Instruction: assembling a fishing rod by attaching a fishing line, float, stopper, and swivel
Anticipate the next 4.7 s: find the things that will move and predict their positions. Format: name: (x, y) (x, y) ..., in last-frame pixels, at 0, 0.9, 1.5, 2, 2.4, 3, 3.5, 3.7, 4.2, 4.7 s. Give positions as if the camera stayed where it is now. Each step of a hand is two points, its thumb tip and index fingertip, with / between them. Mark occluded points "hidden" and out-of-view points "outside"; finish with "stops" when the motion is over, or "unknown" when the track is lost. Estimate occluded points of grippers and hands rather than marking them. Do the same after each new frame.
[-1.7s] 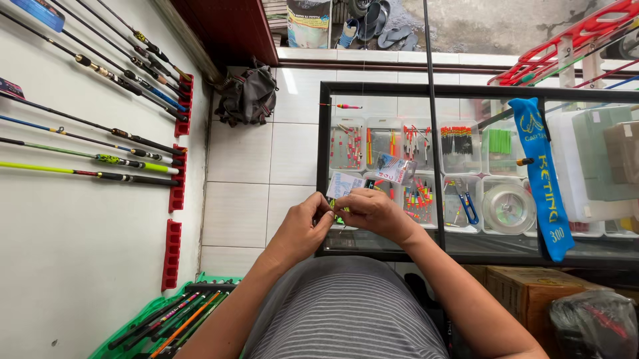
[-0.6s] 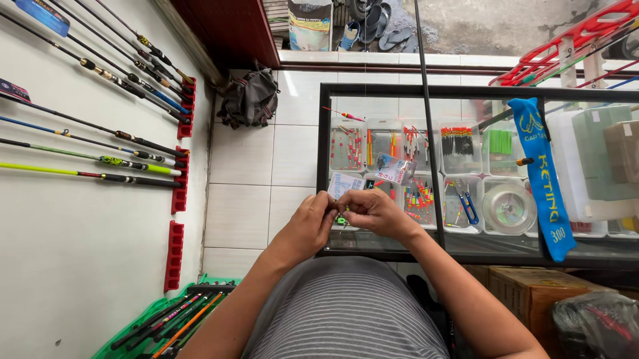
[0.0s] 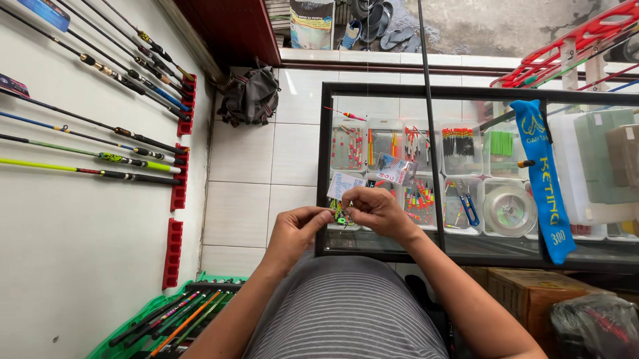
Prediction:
right hand: (347, 209)/(344, 207) (336, 208)/(331, 203) (340, 210)/(343, 215) (343, 220)/(348, 226) (355, 194)/(345, 180) (343, 201)/(342, 195) (344, 196)/(343, 192) (338, 205)/(337, 186) (348, 212)/(348, 207) (354, 210)/(354, 220)

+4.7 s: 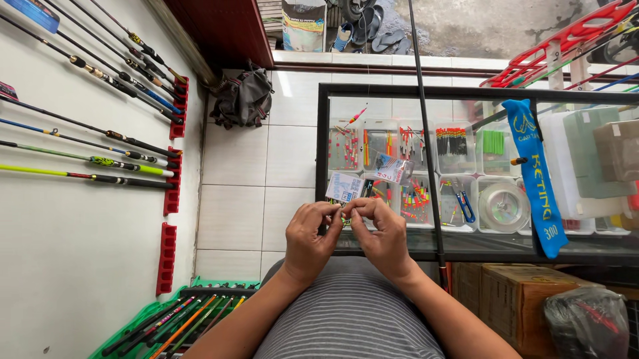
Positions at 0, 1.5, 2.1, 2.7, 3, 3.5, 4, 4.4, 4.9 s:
blue line snips: (464, 203) (464, 203) (464, 203) (464, 203) (464, 203) (464, 200) (417, 207) (359, 235) (356, 233)
right hand: (353, 209)/(353, 219) (338, 200)/(339, 197) (337, 209)/(334, 200) (343, 219)/(345, 225) (390, 198)/(396, 190) (458, 202)/(467, 199) (423, 210)/(414, 209) (370, 229)/(355, 240) (365, 221)/(351, 238)

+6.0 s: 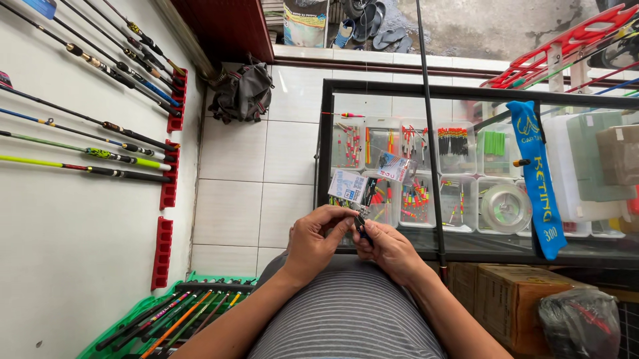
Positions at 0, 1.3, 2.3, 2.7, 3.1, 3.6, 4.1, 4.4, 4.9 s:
blue line snips: (361, 227) (472, 173) (466, 183) (466, 183) (465, 180) (392, 220) (365, 232) stops
thin clear fishing line: (355, 216) (338, 224) (350, 225) (345, 214) (344, 211) (347, 206) (356, 215) (361, 218) (361, 220)
left hand: (351, 218)/(356, 213) (336, 226)/(338, 221) (344, 224)/(346, 215) (340, 217)/(344, 211) (341, 215)/(343, 209) (345, 208)/(346, 202) (353, 218)/(356, 212) (356, 219)/(359, 213) (357, 224)/(361, 217)
right hand: (367, 218)/(356, 237) (472, 179)/(479, 171) (356, 236)/(355, 237) (410, 197)/(408, 199) (462, 186)/(471, 183) (404, 210)/(381, 230) (371, 220)/(356, 246) (375, 218)/(361, 246) (375, 220)/(362, 247)

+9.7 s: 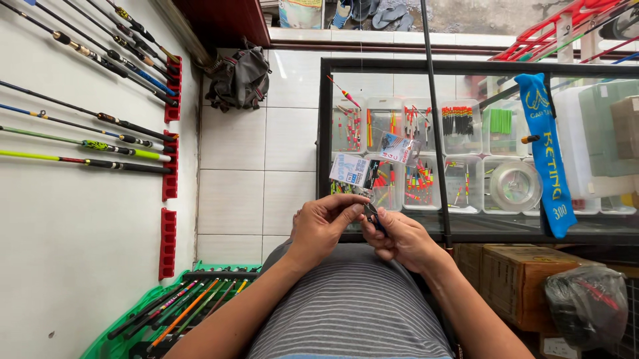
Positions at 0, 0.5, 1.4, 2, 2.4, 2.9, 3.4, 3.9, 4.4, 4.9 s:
blue line snips: (373, 217) (372, 218) (416, 200) (468, 167) (477, 177) stops
red fishing float: (346, 95) (346, 95) (346, 95) (346, 95) (346, 95) (407, 91) (419, 73) (413, 46) (410, 42) (411, 50)
thin clear fishing line: (365, 203) (365, 206) (366, 212) (339, 221) (349, 222) (343, 161) (373, 146) (394, 103) (395, 91) (391, 95)
left hand: (360, 205)/(366, 198) (361, 208)/(365, 202) (362, 215)/(366, 207) (335, 223)/(338, 215) (347, 227)/(351, 216) (301, 189)/(305, 181) (338, 179)/(340, 175) (332, 124)/(336, 119) (401, 91)/(399, 84) (384, 107)/(382, 102)
right hand: (379, 206)/(371, 232) (378, 207)/(374, 233) (425, 196)/(407, 206) (462, 172)/(474, 163) (345, 197)/(336, 190) (402, 127)/(396, 122) (422, 120)/(415, 117) (412, 97)/(407, 96) (405, 90)/(404, 92) (404, 77)/(404, 80)

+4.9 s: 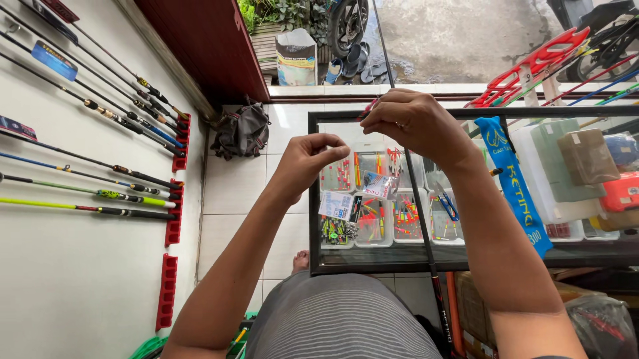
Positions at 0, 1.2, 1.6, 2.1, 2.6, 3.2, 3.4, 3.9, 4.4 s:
red fishing float: (370, 106) hidden hidden hidden hidden (332, 142) hidden hidden hidden
thin clear fishing line: (356, 141) (350, 129) (343, 136) (336, 152) (322, 170) (312, 172) (312, 169) (313, 168) (314, 162)
left hand: (352, 150)/(351, 146) (354, 133)/(354, 123) (342, 144)/(342, 139) (327, 172)/(331, 169) (307, 201)/(311, 199) (288, 211)/(292, 211) (283, 210)/(287, 210) (294, 216)/(294, 220) (307, 234)/(305, 243)
right hand: (364, 126)/(364, 128) (355, 129)/(356, 127) (348, 131)/(345, 128) (344, 126)/(341, 125) (338, 137)/(335, 134) (335, 131)/(334, 130) (339, 132)/(337, 131) (334, 128)/(337, 128) (320, 85)/(326, 86)

